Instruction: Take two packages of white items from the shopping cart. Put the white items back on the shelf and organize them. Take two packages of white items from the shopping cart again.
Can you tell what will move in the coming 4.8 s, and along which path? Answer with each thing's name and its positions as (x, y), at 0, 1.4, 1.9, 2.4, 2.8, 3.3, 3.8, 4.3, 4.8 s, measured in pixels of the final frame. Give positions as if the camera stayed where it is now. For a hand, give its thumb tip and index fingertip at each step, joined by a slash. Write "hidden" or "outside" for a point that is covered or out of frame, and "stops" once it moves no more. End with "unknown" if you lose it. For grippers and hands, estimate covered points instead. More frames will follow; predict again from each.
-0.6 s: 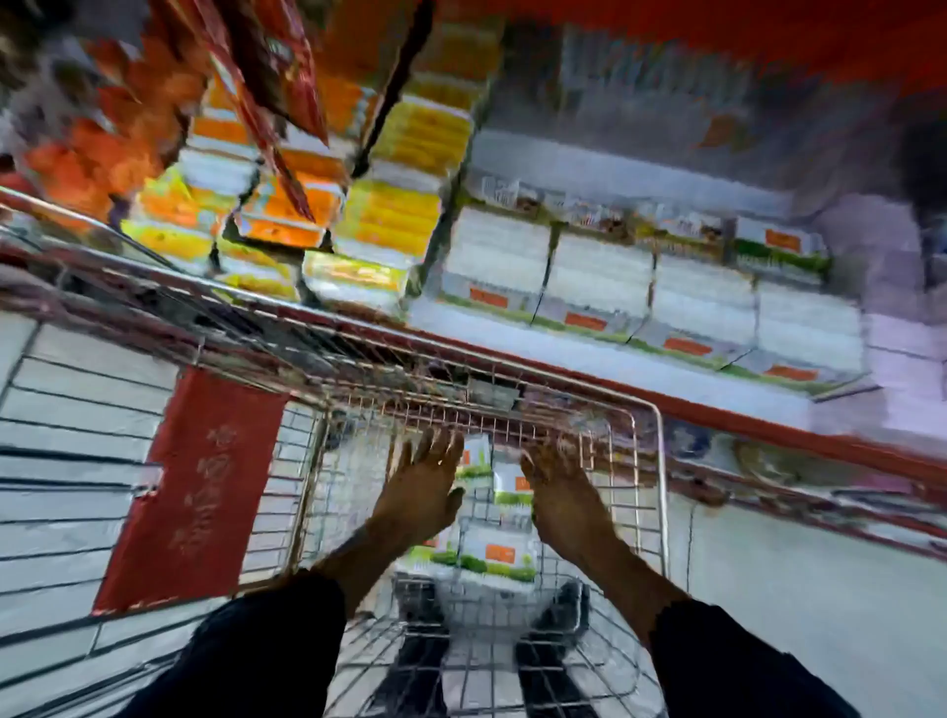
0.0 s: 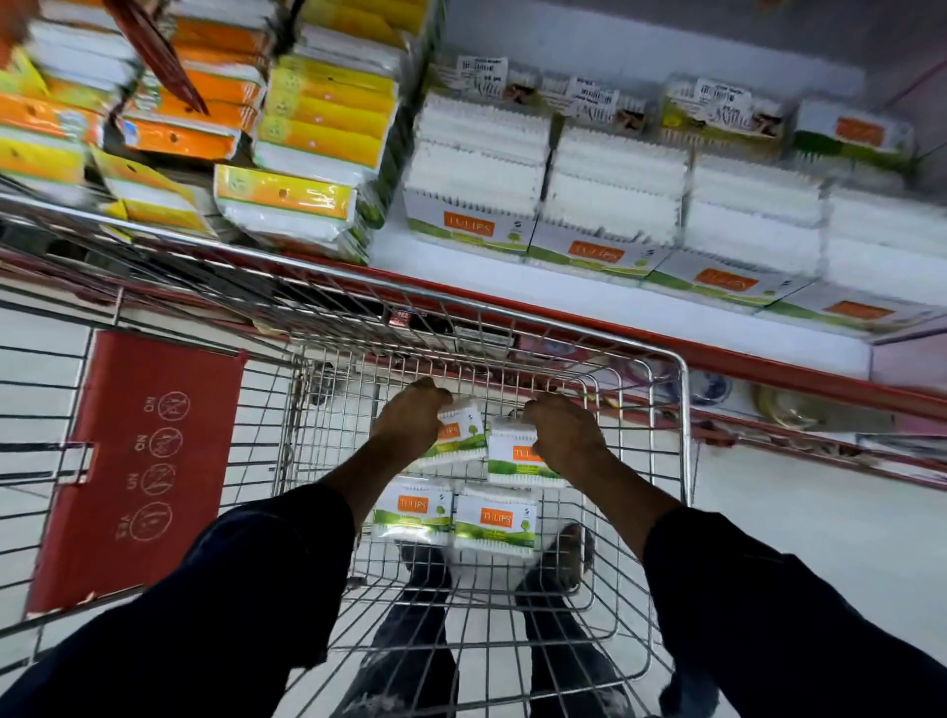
white Tulips cotton swab pack: (451, 434) (478, 234) (479, 245) (481, 250) (479, 250) (460, 245) stops
white Tulips cotton swab pack: (524, 453) (613, 263) (590, 271) (590, 271) (585, 272) (597, 272) stops
white Tulips cotton swab pack: (413, 511) (413, 511) (413, 511) (413, 511) (413, 511) (413, 511) (413, 511) (422, 516) (426, 493)
white Tulips cotton swab pack: (496, 521) (496, 521) (496, 521) (496, 521) (496, 521) (496, 521) (496, 521) (484, 523) (488, 496)
left hand: (437, 424)/(446, 399) (411, 272)/(460, 236) (423, 263)/(473, 234) (426, 261)/(471, 238) (423, 261)/(470, 235) (469, 305)/(472, 217) (441, 507)/(427, 430) (389, 514)/(416, 477) (385, 500)/(418, 477)
right hand: (541, 441)/(528, 418) (667, 290)/(638, 250) (644, 297)/(611, 256) (617, 281)/(589, 250) (618, 278)/(587, 250) (596, 318)/(613, 223) (501, 523)/(509, 439) (508, 524)/(502, 485) (524, 519)/(514, 528)

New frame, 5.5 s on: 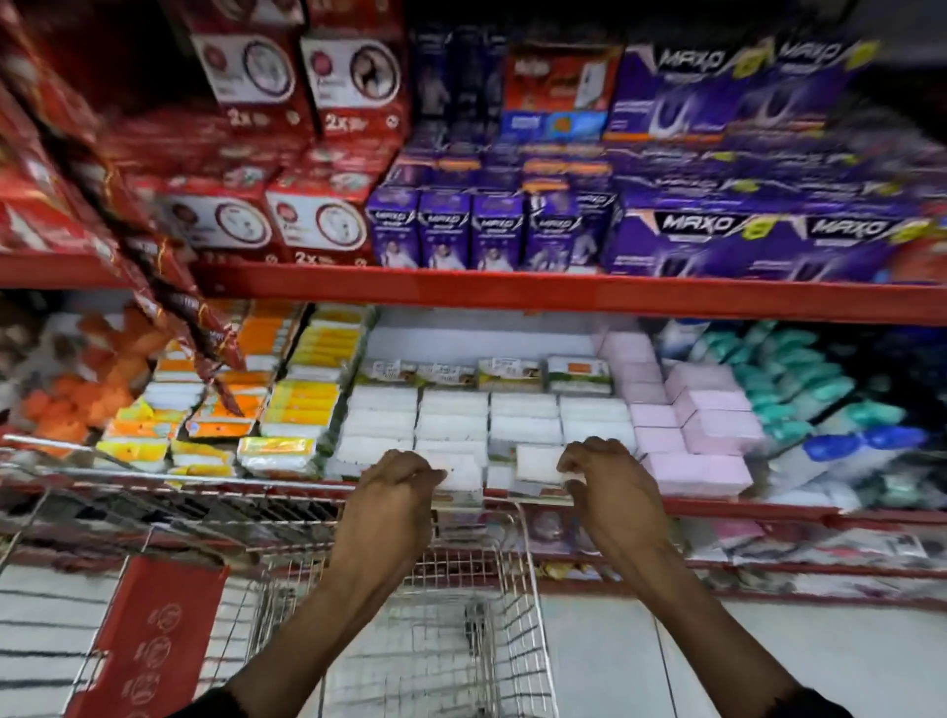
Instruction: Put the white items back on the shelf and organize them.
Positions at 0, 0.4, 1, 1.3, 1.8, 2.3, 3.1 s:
white Tulips cotton swab pack: (448, 478) (558, 446) (559, 457) (550, 461) (539, 463) (528, 464) (528, 464)
white Tulips cotton swab pack: (549, 469) (612, 455) (603, 464) (598, 467) (594, 468) (605, 468) (605, 468)
left hand: (416, 510)/(437, 480) (508, 475)/(533, 448) (520, 470)/(543, 449) (522, 468)/(543, 450) (514, 479)/(536, 460) (511, 480)/(515, 444) (394, 485)/(397, 445)
right hand: (579, 503)/(561, 473) (647, 470)/(625, 449) (638, 467)/(613, 452) (629, 470)/(608, 457) (613, 473)/(587, 449) (579, 483)/(567, 440) (441, 491)/(438, 442)

